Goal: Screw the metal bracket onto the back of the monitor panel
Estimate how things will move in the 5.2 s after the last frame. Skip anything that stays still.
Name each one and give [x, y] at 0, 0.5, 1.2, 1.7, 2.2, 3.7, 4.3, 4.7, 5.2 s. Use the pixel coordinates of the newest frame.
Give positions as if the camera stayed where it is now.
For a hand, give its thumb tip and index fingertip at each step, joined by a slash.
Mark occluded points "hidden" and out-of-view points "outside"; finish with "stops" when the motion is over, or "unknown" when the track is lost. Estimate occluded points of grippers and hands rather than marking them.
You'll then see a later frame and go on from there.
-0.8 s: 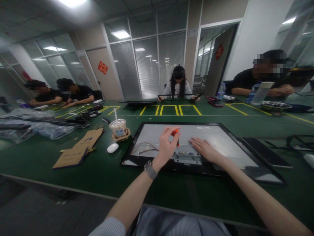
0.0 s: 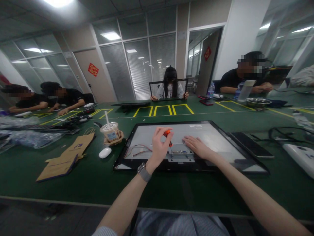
left hand: [172, 133]/[172, 130] [171, 132]/[173, 130] [170, 132]/[172, 129] [167, 131]/[171, 127] [166, 132]/[170, 124] [170, 133]/[171, 129] stops

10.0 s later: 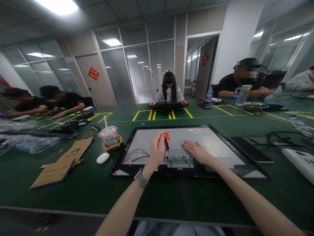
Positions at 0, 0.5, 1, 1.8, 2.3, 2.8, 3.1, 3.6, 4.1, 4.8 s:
left hand: [165, 135]/[170, 134] [167, 136]/[170, 133] [168, 136]/[171, 135] [169, 137]/[171, 134] [166, 135]/[172, 132] [171, 138]/[172, 136] [165, 135]/[169, 133] [166, 135]/[169, 132] [163, 133]/[169, 132] [166, 135]/[170, 135]

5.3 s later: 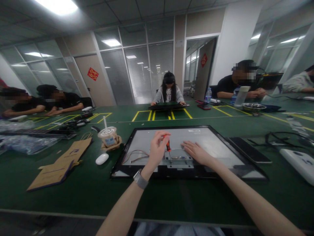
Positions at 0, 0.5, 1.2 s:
left hand: [168, 136]/[170, 136] [168, 136]/[171, 135] [162, 132]/[165, 134]

